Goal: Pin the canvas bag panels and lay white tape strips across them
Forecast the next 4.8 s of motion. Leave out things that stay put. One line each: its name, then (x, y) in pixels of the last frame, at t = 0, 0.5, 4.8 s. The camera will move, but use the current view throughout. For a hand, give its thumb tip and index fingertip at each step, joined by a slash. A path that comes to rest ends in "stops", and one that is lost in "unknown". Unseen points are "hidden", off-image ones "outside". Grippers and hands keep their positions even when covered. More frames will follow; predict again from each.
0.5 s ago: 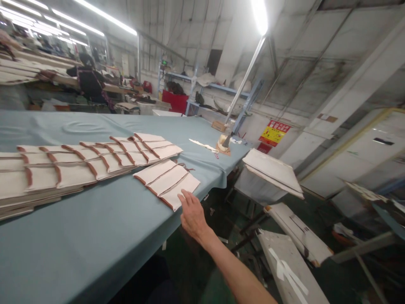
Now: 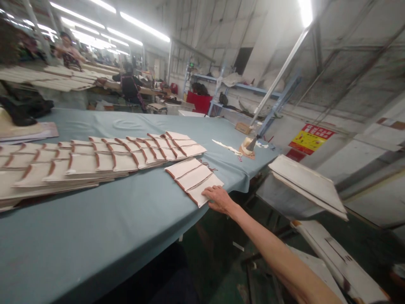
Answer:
stack of cream canvas panels with brown trim: (194, 179) (178, 196) hidden
bunch of white tape strips: (227, 148) (227, 148) (231, 139)
right hand: (204, 203)/(203, 195) (178, 213)/(169, 216) (228, 133)/(227, 136)

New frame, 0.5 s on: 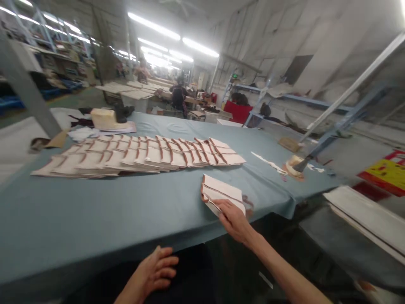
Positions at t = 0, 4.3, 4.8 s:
stack of cream canvas panels with brown trim: (223, 197) hidden (86, 207)
bunch of white tape strips: (269, 163) (276, 155) (271, 150)
right hand: (221, 212)/(213, 212) (274, 146)/(272, 149) (275, 139)/(273, 147)

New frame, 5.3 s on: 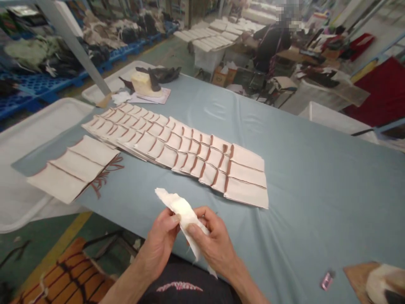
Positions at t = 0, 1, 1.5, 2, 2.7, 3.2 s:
bunch of white tape strips: (184, 215) (151, 180) (149, 191) (115, 181) (147, 185) (138, 207)
left hand: (181, 213)/(184, 212) (143, 190)/(149, 185) (153, 195)/(161, 196) (94, 190)/(116, 217) (139, 195)/(151, 205) (144, 204)/(146, 217)
right hand: (184, 224)/(186, 225) (164, 189)/(159, 192) (149, 216)/(141, 211) (137, 183)/(124, 203) (148, 170)/(150, 181) (166, 187)/(171, 197)

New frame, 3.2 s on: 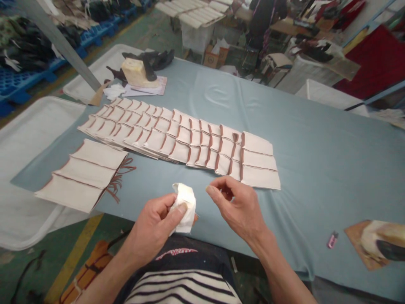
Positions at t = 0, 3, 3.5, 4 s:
bunch of white tape strips: (184, 208) hidden hidden (65, 169)
white tape strip: hidden (139, 69) (143, 123) (142, 128)
right hand: (205, 184)/(207, 193) (134, 58)/(137, 64) (133, 141)/(135, 137) (128, 142)/(126, 133)

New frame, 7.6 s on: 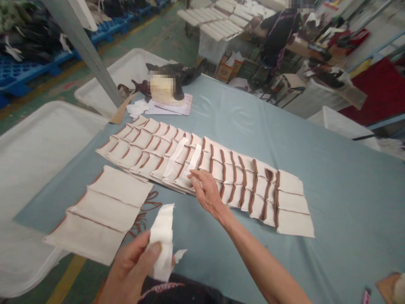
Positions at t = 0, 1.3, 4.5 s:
bunch of white tape strips: (162, 242) outside (169, 248)
left hand: (165, 240)/(169, 248) outside (172, 244)/(179, 239)
right hand: (193, 181)/(187, 175) outside (222, 177)/(211, 175)

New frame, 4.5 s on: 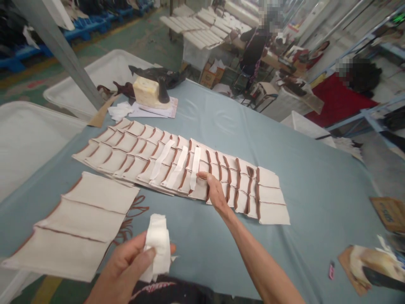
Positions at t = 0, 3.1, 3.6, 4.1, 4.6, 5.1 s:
bunch of white tape strips: (157, 247) hidden hidden (174, 262) outside outside
white tape strip: hidden (222, 132) (210, 159) (211, 171) stops
right hand: (207, 175)/(198, 175) (237, 113)/(228, 121) (203, 173)/(203, 175) (216, 202)/(211, 198) outside outside

